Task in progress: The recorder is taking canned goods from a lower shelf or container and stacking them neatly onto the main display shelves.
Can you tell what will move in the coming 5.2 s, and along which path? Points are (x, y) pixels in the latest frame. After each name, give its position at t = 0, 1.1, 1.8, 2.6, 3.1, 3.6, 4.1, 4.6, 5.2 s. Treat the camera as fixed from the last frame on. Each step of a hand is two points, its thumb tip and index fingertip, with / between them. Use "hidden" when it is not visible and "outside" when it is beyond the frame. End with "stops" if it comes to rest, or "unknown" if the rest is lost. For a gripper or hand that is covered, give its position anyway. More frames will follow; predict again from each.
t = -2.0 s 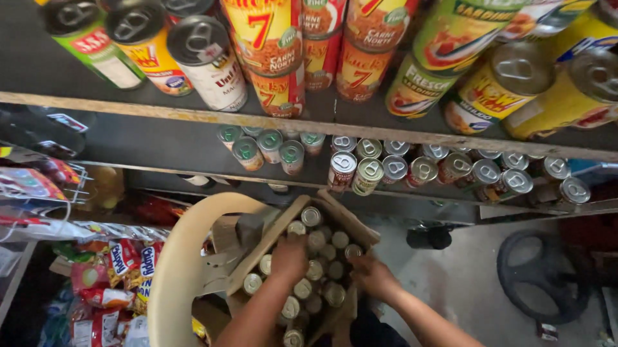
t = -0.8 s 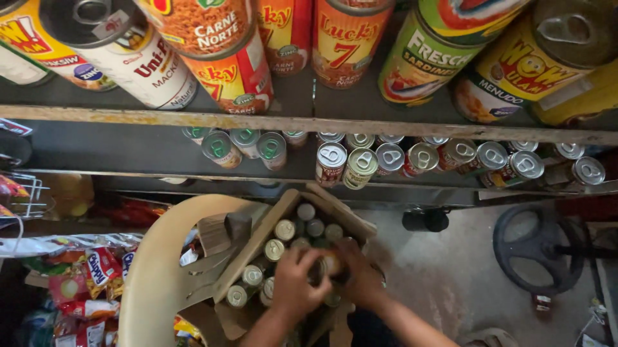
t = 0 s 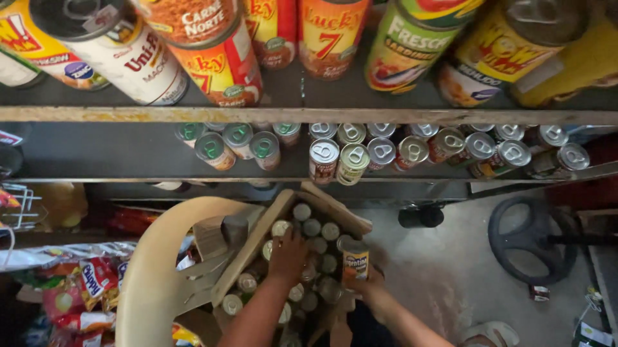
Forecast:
yellow-orange Argentina can: (355, 264) hidden outside hidden hidden hidden hidden hidden hidden
yellow Wow Ulam menudo can: (497, 53) (497, 53) (497, 53) (497, 53) (497, 53) (497, 53) (497, 53) (425, 116) hidden

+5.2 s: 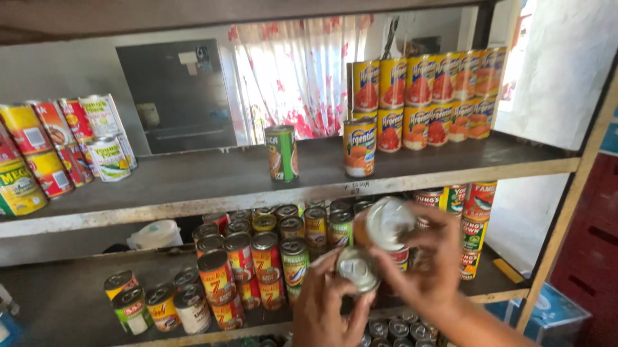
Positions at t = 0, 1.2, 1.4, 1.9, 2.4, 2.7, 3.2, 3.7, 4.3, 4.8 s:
yellow-orange Argentina can: (359, 147) (359, 147) (359, 147) (359, 147) (359, 147) (359, 147) (348, 137) (332, 142) (378, 104) (486, 112)
green Fresca tuna can: (282, 153) (282, 153) (282, 153) (282, 153) (282, 153) (278, 151) (273, 147) (233, 159) stops
yellow Wow Ulam menudo can: (355, 273) (401, 145) (399, 147) (398, 144) (389, 153) stops
yellow Wow Ulam can: (384, 224) (402, 103) (399, 104) (390, 104) (385, 105) (383, 108) (389, 104) stops
left hand: (370, 291)/(350, 279) (412, 144)/(385, 107) (409, 143)/(381, 105) (401, 149)/(372, 104) (363, 153)/(375, 114) (315, 145)/(307, 116) (283, 160)/(261, 129) (249, 164)/(235, 126) (360, 152)/(343, 102) (477, 157)/(471, 145)
right hand: (373, 247)/(409, 234) (401, 94)/(422, 75) (397, 110)/(416, 74) (389, 130)/(387, 121) (386, 132)/(384, 120) (385, 133)/(404, 105) (332, 158)/(340, 123) (325, 161)/(325, 127) (357, 132)/(390, 96) (474, 121)/(493, 87)

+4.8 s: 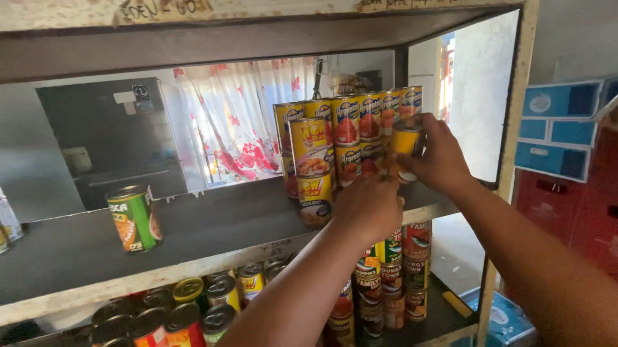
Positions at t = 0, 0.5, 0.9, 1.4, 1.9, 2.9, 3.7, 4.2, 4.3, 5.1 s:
yellow-orange Argentina can: (407, 149) (418, 157) stops
yellow Wow Ulam menudo can: (316, 200) (316, 200) (316, 200) (316, 200) (301, 200) (240, 206) stops
yellow Wow Ulam can: (310, 147) (310, 147) (310, 147) (310, 147) (295, 146) (220, 162) (220, 162) (220, 162) (220, 162) (223, 151)
yellow Wow Ulam paksiw can: outside outside outside outside outside outside outside outside outside (156, 149)
left hand: (399, 199)/(393, 185) (403, 196)/(403, 190) (410, 191)/(410, 187) (399, 185)/(400, 172) (295, 197)/(276, 155) (195, 268)/(186, 241) outside outside outside (160, 191)/(93, 135)
right hand: (397, 158)/(410, 125) (416, 162)/(423, 135) (410, 163)/(422, 124) (416, 122)/(439, 99) (308, 197)/(310, 188) (257, 268)/(261, 245) outside outside outside (177, 232)/(186, 136)

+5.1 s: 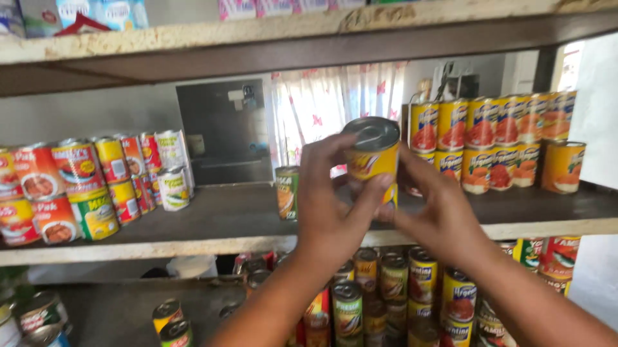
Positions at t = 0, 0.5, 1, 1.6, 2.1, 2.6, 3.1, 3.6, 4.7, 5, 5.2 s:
yellow Wow Ulam menudo can: (386, 200) (375, 198) (376, 200) (375, 202) (375, 201) (372, 199) (375, 190) (377, 176) (378, 171) (388, 171) (388, 171)
yellow Wow Ulam can: (377, 153) (374, 148) (374, 149) (375, 152) (376, 151) (375, 150) (379, 145) (384, 139) (385, 135) (393, 138) (393, 138)
yellow Wow Ulam paksiw can: (372, 149) (394, 85) (370, 98) (369, 101) (371, 100) (369, 101) (374, 102) (377, 100) (380, 99) (388, 101) (388, 101)
left hand: (384, 178)/(350, 138) (377, 155)/(346, 144) (376, 163)/(359, 162) (374, 165)/(358, 164) (372, 166)/(360, 166) (379, 210)/(371, 193) (383, 201)/(368, 185) (375, 191)/(361, 175) (375, 182)/(361, 170) (371, 182)/(367, 175) (379, 178)/(375, 173)
right hand: (374, 211)/(389, 140) (388, 108)/(388, 87) (375, 116)/(370, 92) (382, 120)/(372, 102) (384, 146)/(376, 132) (382, 186)/(379, 182) (395, 204)/(396, 199) (389, 209)/(377, 199) (384, 210)/(375, 195) (389, 197)/(381, 191) (390, 186)/(385, 176)

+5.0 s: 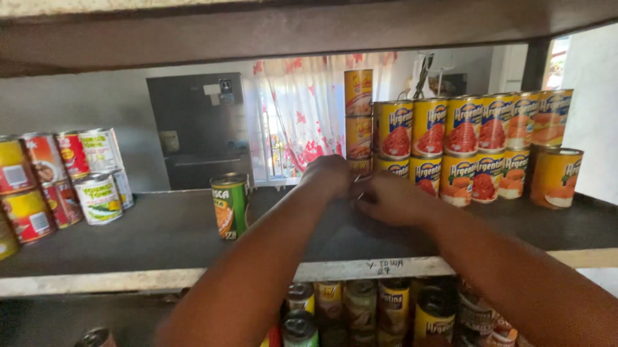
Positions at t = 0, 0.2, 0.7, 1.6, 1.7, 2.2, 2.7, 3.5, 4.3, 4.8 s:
light green Fresca sardines can: (300, 330) (300, 330) outside outside outside outside outside outside outside hidden
left hand: (344, 187)/(341, 178) (348, 185)/(345, 178) (328, 339)/(327, 301) outside outside outside outside outside outside outside
right hand: (361, 207)/(353, 200) (360, 195)/(354, 184) (351, 335)/(345, 315) outside outside outside outside outside outside outside

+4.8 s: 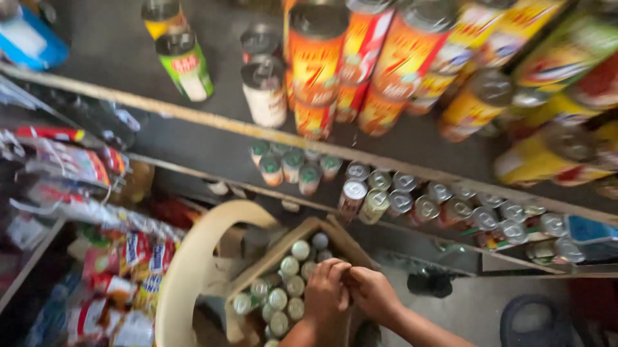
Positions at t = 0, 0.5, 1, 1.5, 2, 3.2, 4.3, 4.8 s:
yellow Wow Ulam can: (475, 106) (475, 106) (461, 137) (485, 147) (448, 134) hidden hidden hidden
yellow Wow Ulam menudo can: (462, 37) (462, 37) (462, 37) (462, 37) (460, 29) outside outside outside
left hand: (344, 286)/(345, 266) (446, 201)/(454, 169) (467, 154)/(459, 130) (495, 155)/(480, 137) (464, 57)/outside outside outside outside
right hand: (349, 285)/(345, 277) (445, 218)/(446, 203) (461, 206)/(485, 182) (443, 166)/(500, 121) (420, 151)/(483, 102) unknown

